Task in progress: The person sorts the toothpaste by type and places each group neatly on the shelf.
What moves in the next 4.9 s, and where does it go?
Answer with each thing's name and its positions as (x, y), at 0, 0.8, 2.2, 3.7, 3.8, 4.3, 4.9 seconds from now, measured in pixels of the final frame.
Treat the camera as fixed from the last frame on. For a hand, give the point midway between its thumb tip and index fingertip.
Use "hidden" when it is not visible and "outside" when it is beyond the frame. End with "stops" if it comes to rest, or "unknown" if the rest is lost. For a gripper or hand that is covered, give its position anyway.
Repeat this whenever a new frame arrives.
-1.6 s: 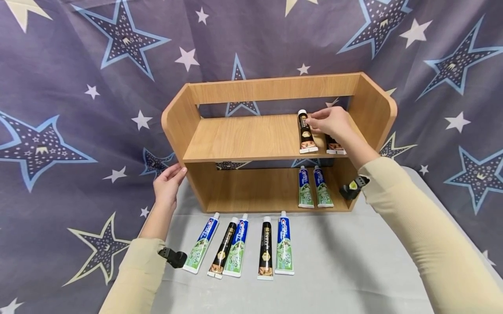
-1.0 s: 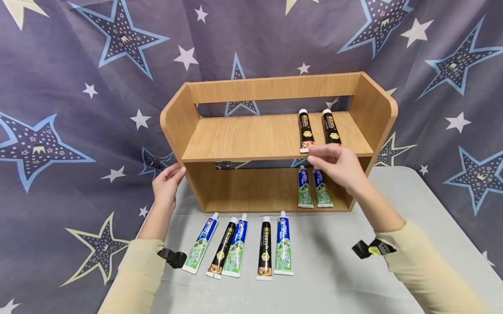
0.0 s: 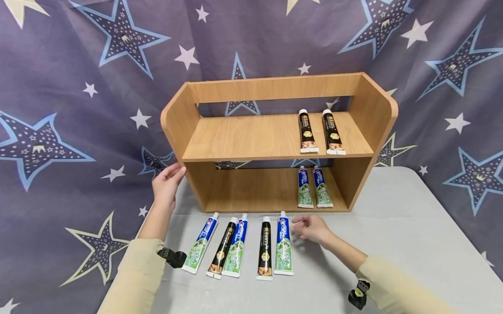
blue and green toothpaste tube: (284, 245) (283, 244) (284, 243) (285, 194) (285, 191) (285, 185) (285, 185)
right hand: (287, 226) (279, 236) (279, 237) (282, 189) (282, 186) (279, 180) (281, 184)

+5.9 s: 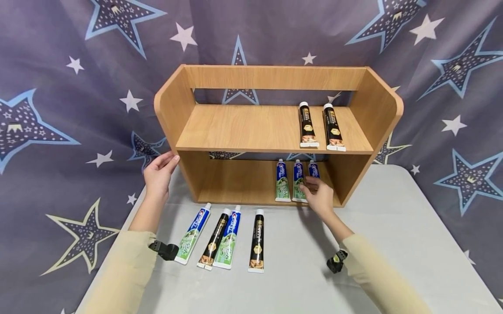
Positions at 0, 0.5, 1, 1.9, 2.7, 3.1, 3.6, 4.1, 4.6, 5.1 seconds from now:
black toothpaste tube: (258, 241) (258, 241) (258, 241) (258, 241) (261, 240) (267, 237) (273, 228) (275, 214) (272, 194) (273, 161)
left hand: (174, 154) (173, 170) (186, 193) (245, 219) (258, 230) (264, 227) (271, 215) (272, 202) (271, 181) (271, 149)
right hand: (298, 181) (326, 183) (353, 180) (358, 171) stops

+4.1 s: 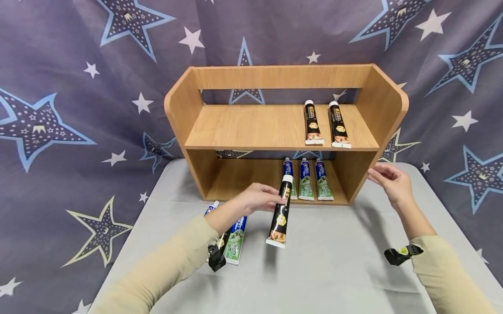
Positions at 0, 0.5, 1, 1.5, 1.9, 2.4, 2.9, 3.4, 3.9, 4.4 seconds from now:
black toothpaste tube: (281, 211) (277, 191) (278, 159) (287, 131) (290, 124) stops
left hand: (278, 199) (276, 179) (276, 146) (281, 122) (279, 115) (279, 116) (271, 118) (246, 142) (237, 194) (235, 220)

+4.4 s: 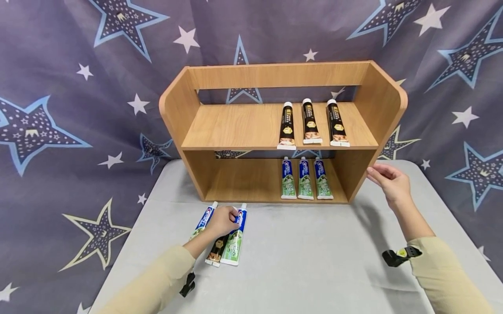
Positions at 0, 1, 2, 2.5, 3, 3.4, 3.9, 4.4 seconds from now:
blue and green toothpaste tube: (236, 235) (246, 231) (263, 209) (266, 185) (269, 180) stops
left hand: (234, 221) (246, 224) (259, 202) (263, 182) (263, 176) (263, 176) (263, 175) (253, 186)

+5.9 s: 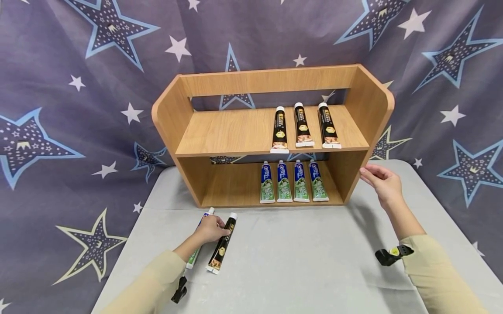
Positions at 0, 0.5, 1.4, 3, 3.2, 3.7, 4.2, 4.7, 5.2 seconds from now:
black toothpaste tube: (223, 243) (225, 244) (239, 224) (248, 198) (245, 193) (245, 180) (251, 155) (259, 130) (258, 128)
left hand: (222, 230) (224, 235) (237, 215) (244, 185) (242, 181) (242, 167) (248, 144) (252, 121) (250, 118)

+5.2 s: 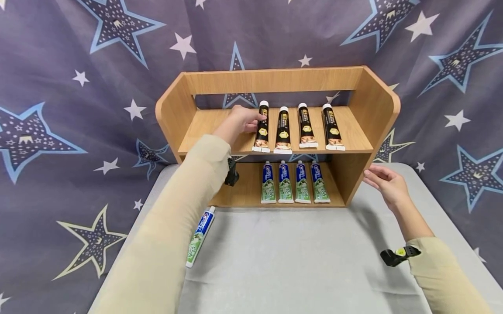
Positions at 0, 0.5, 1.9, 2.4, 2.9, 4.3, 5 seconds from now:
blue and green toothpaste tube: (199, 237) (199, 237) (199, 237) (199, 237) (198, 238) (210, 241) (225, 227)
left hand: (254, 117) (254, 119) (225, 161) (211, 196) (200, 219) (209, 230) (220, 217)

